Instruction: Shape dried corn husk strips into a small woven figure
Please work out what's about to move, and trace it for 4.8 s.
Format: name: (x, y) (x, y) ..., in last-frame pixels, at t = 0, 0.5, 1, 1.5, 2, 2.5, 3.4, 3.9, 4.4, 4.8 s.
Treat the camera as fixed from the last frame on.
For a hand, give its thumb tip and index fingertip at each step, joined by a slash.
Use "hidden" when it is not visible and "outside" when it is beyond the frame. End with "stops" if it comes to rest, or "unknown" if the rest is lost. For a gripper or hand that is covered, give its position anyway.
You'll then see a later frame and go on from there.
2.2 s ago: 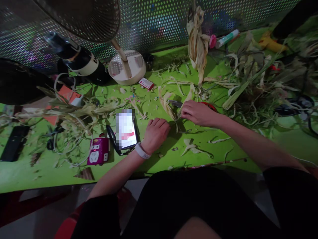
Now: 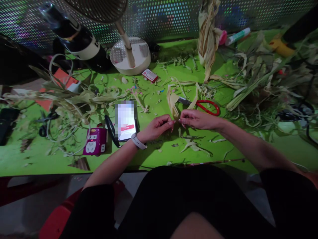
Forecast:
left hand: (175, 123)/(171, 129) (173, 122)/(171, 126) (178, 130)/(174, 127) (176, 124)/(177, 120) (174, 125)/(177, 118) (174, 127)/(175, 119) (173, 130)/(177, 124) (170, 129)/(175, 126) (167, 126)/(174, 123) (167, 123)/(173, 118)
right hand: (177, 122)/(182, 124) (179, 113)/(182, 115) (177, 115)/(179, 116) (175, 122)/(178, 122) (175, 130)/(176, 128) (178, 125)/(177, 121) (178, 130)/(176, 124) (178, 129)/(171, 121) (177, 123)/(172, 119) (176, 123)/(172, 121)

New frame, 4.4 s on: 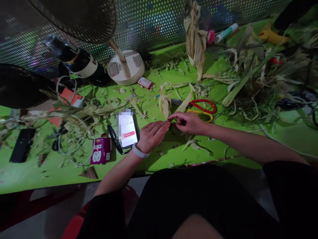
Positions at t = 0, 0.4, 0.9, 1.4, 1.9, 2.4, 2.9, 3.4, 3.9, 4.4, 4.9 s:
small tied bundle of corn husk strips: (168, 110) (168, 111) (169, 111) (170, 111) (169, 111) (168, 111) (169, 111) (165, 104) (166, 110) stops
left hand: (165, 129)/(172, 126) (165, 126)/(170, 121) (165, 125)/(169, 120) (169, 123)/(167, 117) (170, 126)/(170, 121) (166, 125)/(171, 121) (161, 122)/(162, 123) (156, 117)/(155, 121) (166, 120)/(163, 127) (164, 119)/(162, 125) (166, 117)/(170, 124)
right hand: (175, 125)/(169, 122) (173, 126)/(170, 124) (175, 124)/(172, 124) (174, 122)/(172, 123) (174, 124)/(172, 123) (175, 125)/(172, 123) (184, 121)/(185, 122) (185, 106)/(190, 105) (177, 113)/(183, 115) (176, 118)/(182, 120) (177, 112)/(182, 115)

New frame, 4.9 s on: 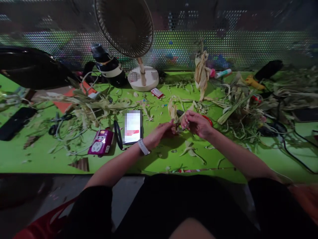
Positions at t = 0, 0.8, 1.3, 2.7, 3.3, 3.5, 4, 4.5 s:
small tied bundle of corn husk strips: (176, 114) (155, 95) (158, 95) (162, 88) (166, 92) (167, 93) (169, 93) (174, 95)
scissors with red and yellow handles: (195, 119) (195, 119) (193, 119) (192, 132) (188, 128) stops
left hand: (173, 120)/(175, 128) (160, 110)/(157, 110) (162, 112)/(158, 110) (162, 112)/(159, 109) (164, 115)/(161, 112) (165, 116)/(162, 113) (167, 117)/(164, 114) (164, 117)/(164, 113)
right hand: (185, 117)/(187, 121) (208, 98)/(211, 101) (203, 127)/(205, 123) (199, 135)/(192, 142) (187, 141)/(192, 129) (187, 139)/(195, 126) (187, 134)/(196, 127) (189, 136)/(196, 125)

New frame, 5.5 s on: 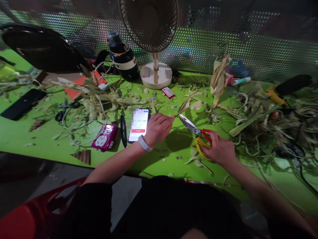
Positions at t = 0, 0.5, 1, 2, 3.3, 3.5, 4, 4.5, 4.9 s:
small tied bundle of corn husk strips: (188, 102) (188, 104) (189, 105) (189, 118) (183, 132) (180, 132) (181, 133) (190, 124) (213, 110)
left hand: (172, 122)/(176, 119) (173, 124)/(177, 122) (175, 123)/(178, 122) (169, 115)/(169, 114) (179, 124)/(179, 118) (176, 123)/(176, 117) (176, 120)/(175, 124) (189, 107)/(188, 107) (195, 100)/(191, 99)
right hand: (198, 143)/(207, 134) (198, 143)/(206, 133) (201, 140)/(207, 133) (194, 124)/(196, 111) (179, 132)/(183, 127) (181, 130)/(182, 129) (181, 128)/(183, 132) (192, 118)/(195, 123) (235, 86)/(227, 87)

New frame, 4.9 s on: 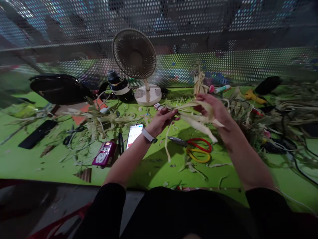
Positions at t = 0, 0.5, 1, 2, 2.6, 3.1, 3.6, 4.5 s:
small tied bundle of corn husk strips: (193, 117) (193, 98) (179, 107) (179, 108) (172, 116) (171, 116) (180, 112) (180, 112)
left hand: (177, 111)/(174, 111) (182, 118)/(178, 114) (182, 124)/(181, 127) (183, 126)/(183, 126) (170, 121)/(169, 117) (172, 117)/(171, 118) (176, 122)/(176, 118) (178, 124)/(178, 122)
right hand: (204, 96)/(199, 97) (185, 110)/(185, 110) (180, 123)/(186, 126) (183, 116)/(185, 111) (177, 125)/(174, 125) (177, 127)/(176, 126) (182, 116)/(183, 120) unknown

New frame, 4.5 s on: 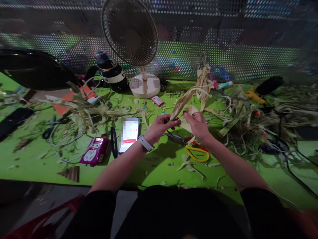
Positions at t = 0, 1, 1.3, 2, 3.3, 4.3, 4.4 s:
small tied bundle of corn husk strips: (183, 109) (177, 114) (187, 115) (189, 108) (187, 109) (187, 114) (187, 112)
left hand: (181, 123)/(179, 120) (175, 121)/(174, 119) (182, 126)/(181, 126) (184, 124)/(183, 125) (183, 123)/(186, 121) (189, 130)/(186, 128) (188, 129)/(187, 125)

